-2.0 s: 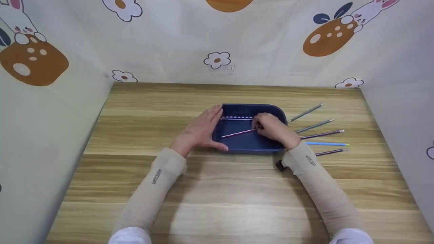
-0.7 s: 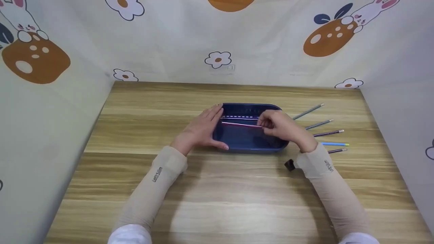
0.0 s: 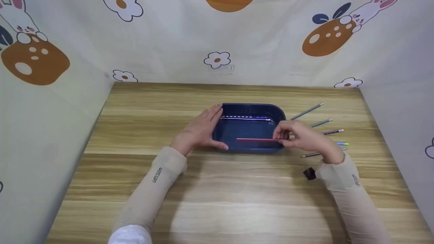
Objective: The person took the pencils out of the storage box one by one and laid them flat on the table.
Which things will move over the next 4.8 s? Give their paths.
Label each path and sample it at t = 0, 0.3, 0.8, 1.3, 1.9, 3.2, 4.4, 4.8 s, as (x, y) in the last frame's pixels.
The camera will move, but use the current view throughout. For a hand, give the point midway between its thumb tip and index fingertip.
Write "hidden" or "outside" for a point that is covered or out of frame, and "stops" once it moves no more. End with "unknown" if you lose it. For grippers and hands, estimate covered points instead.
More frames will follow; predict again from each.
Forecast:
red pencil: (264, 140) (276, 146) (298, 158) (313, 164) (321, 167) (327, 158) stops
right hand: (274, 142) (286, 148) (306, 162) (321, 168) (331, 171) (332, 155) (328, 139) (316, 136)

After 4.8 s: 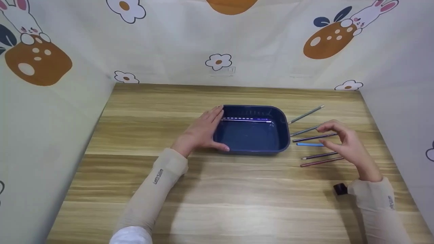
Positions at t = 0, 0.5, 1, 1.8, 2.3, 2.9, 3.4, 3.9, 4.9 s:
black striped pencil: (246, 121) (246, 121) (246, 121) (246, 121) (246, 121) (246, 121) (249, 127) (247, 129) (263, 141)
right hand: (317, 138) (302, 135) (281, 134) (256, 130) (250, 128) (249, 127) (254, 128) (253, 131) (269, 144)

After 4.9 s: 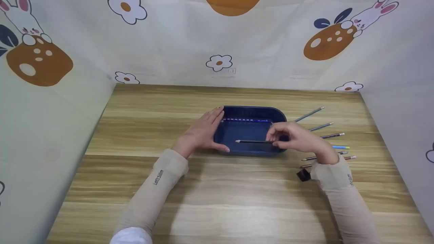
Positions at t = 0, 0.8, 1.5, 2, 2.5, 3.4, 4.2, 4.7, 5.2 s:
black striped pencil: (263, 142) (299, 162) (321, 179) (331, 171) stops
right hand: (269, 145) (303, 166) (330, 182) (336, 171) (336, 167) (330, 152) (304, 137) (281, 130) (262, 126)

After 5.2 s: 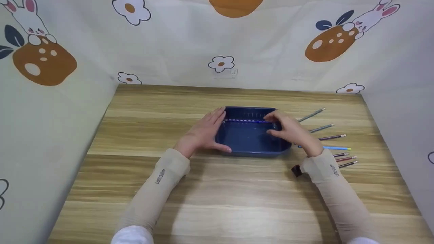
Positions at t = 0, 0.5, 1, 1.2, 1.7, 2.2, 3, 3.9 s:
purple pencil with white spots: (247, 121) (247, 121) (247, 123) (249, 127) (248, 130) (251, 129) (280, 152) hidden
right hand: (264, 127) (255, 125) (253, 126) (255, 128) (256, 131) (261, 131) (290, 154) unknown

